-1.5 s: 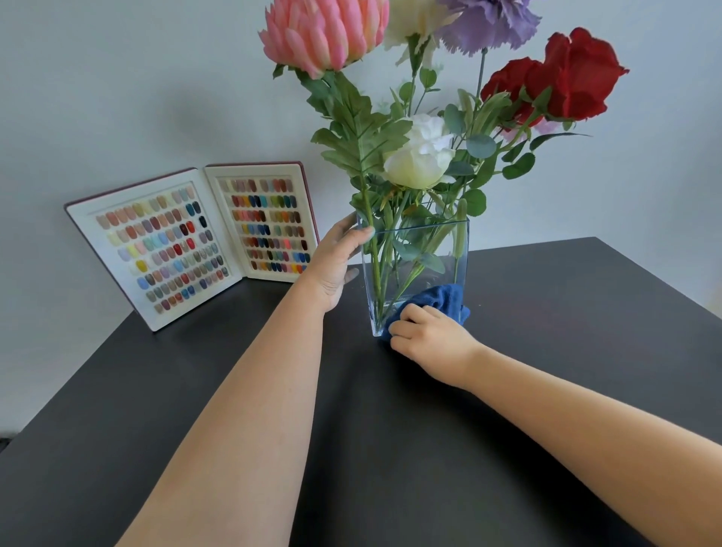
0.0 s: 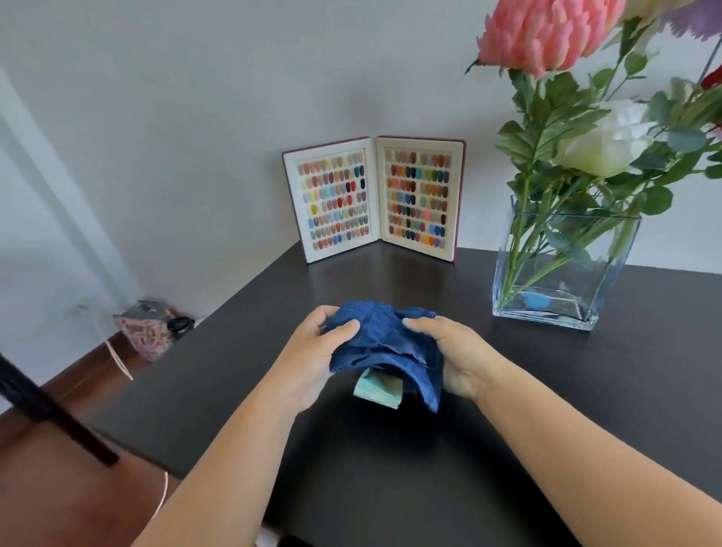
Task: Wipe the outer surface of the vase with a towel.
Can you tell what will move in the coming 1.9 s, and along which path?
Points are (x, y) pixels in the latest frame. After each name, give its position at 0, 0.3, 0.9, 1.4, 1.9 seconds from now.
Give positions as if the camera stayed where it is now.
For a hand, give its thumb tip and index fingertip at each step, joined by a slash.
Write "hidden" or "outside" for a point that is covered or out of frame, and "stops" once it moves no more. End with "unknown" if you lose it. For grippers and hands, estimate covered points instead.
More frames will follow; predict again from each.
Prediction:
blue towel: (384, 344) (332, 348) (160, 400) (186, 426) (203, 403)
left hand: (357, 323)/(355, 321) (284, 334)/(306, 325) (105, 358)/(108, 356) (177, 367)/(164, 373) (183, 341)/(189, 325)
right hand: (402, 322)/(394, 324) (327, 306)/(319, 283) (193, 357)/(201, 347) (225, 382)/(230, 365) (252, 364)/(230, 348)

